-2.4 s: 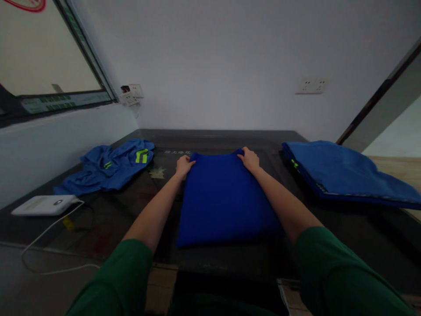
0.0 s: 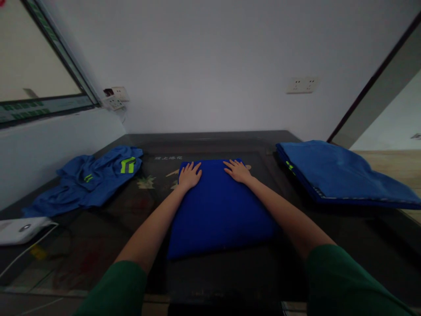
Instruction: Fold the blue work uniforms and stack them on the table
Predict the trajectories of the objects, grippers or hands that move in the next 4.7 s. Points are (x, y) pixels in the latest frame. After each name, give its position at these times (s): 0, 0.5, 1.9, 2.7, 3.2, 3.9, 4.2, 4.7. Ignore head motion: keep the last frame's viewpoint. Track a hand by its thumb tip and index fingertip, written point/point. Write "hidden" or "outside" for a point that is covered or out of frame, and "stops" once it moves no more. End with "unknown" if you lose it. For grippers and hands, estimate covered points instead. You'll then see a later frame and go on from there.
folded dark blue work trousers: (218, 204) (218, 204) (230, 242) (230, 242) (230, 242) (227, 223) (228, 228) (228, 228)
left hand: (202, 169)/(200, 163) (195, 171)/(191, 163) (169, 297)/(175, 275) (221, 267)/(226, 241) (208, 276)/(211, 249) (238, 303)/(239, 245) (224, 250)/(226, 227) (202, 257)/(208, 233)
right hand: (224, 169)/(224, 162) (242, 168)/(241, 158) (300, 291)/(297, 280) (248, 267)/(247, 238) (267, 273)/(260, 248) (241, 250)/(235, 226) (231, 244)/(225, 223) (255, 248)/(253, 224)

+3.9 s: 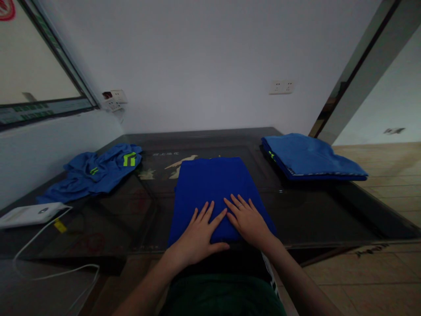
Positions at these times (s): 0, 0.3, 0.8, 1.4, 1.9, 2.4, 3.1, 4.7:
folded dark blue work trousers: (216, 193) (217, 196) (217, 196) (217, 196) (217, 196) (217, 196) (218, 198) (312, 161)
left hand: (226, 249)/(226, 211) (215, 216)/(217, 202) (198, 223)/(202, 206) (218, 186)/(219, 176) (202, 179)/(198, 170) unknown
right hand: (228, 215)/(224, 200) (220, 211)/(216, 199) (240, 214)/(239, 198) (221, 183)/(219, 174) (228, 179)/(229, 170) (255, 180)/(254, 172) (250, 190)/(243, 183) (344, 158)/(345, 158)

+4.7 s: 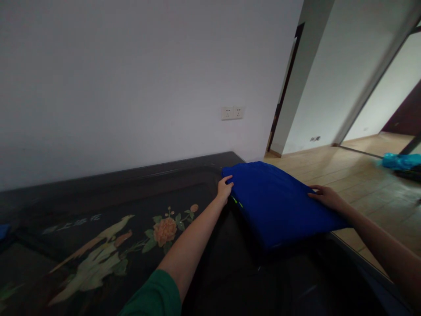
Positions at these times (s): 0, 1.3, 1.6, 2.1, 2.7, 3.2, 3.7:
light blue work shirt with neon stripes: (3, 232) outside outside outside outside outside outside
left hand: (232, 184)/(232, 175) outside outside unknown
right hand: (306, 191)/(306, 188) outside outside (166, 283)/(170, 266) (163, 303)/(165, 289) (232, 262)/(233, 250) (264, 282)/(263, 270)

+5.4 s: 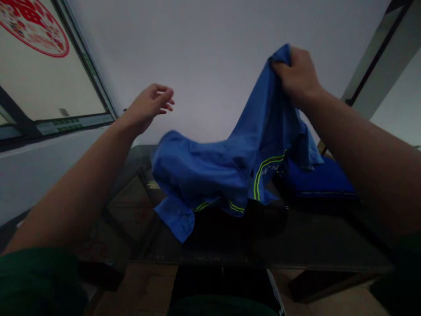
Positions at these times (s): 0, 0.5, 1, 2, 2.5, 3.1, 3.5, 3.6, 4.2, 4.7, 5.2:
light blue work shirt with neon stripes: (234, 167) (208, 187) (188, 203) (187, 190) (187, 183) (196, 185) (193, 187) (187, 190) (191, 194) (197, 198) (206, 186)
left hand: (175, 95)/(174, 94) (186, 144)/(184, 143) (182, 174)/(180, 172) unknown
right hand: (265, 68)/(270, 75) (214, 128)/(217, 126) (249, 190)/(247, 190) (235, 187)/(232, 171) (220, 216)/(209, 189) (235, 183)/(233, 185) (267, 152)/(262, 153) (246, 187)/(242, 184) (239, 201)/(227, 187) (233, 180)/(234, 184) (269, 138)/(259, 154)

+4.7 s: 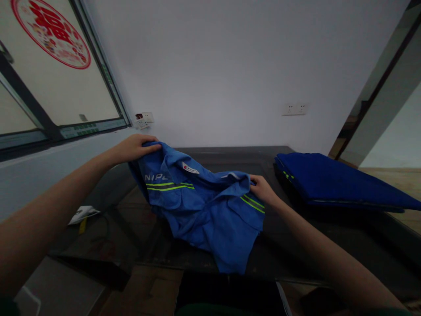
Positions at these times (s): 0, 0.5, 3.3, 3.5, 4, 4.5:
light blue work shirt with neon stripes: (204, 202) (214, 191) (223, 186) (219, 206) (219, 211) (219, 204)
left hand: (162, 148)/(160, 149) (148, 135)/(151, 135) (169, 88)/(169, 96) (187, 137)/(186, 140) (198, 161)/(197, 164) (197, 156)/(199, 153)
right hand: (241, 184)/(242, 188) (279, 143)/(269, 159) (273, 40)/(277, 73) (240, 139)/(248, 140) (239, 163)/(243, 165) (240, 157)/(241, 156)

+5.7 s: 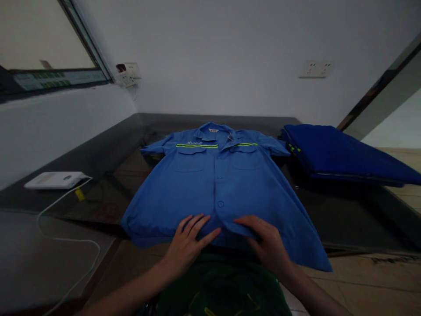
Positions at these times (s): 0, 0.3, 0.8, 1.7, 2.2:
left hand: (204, 240)/(220, 231) (208, 242)/(221, 240) (217, 252)/(220, 245) (224, 252)/(221, 249) unknown
right hand: (247, 233)/(232, 222) (237, 233)/(227, 228) (235, 249)/(224, 249) stops

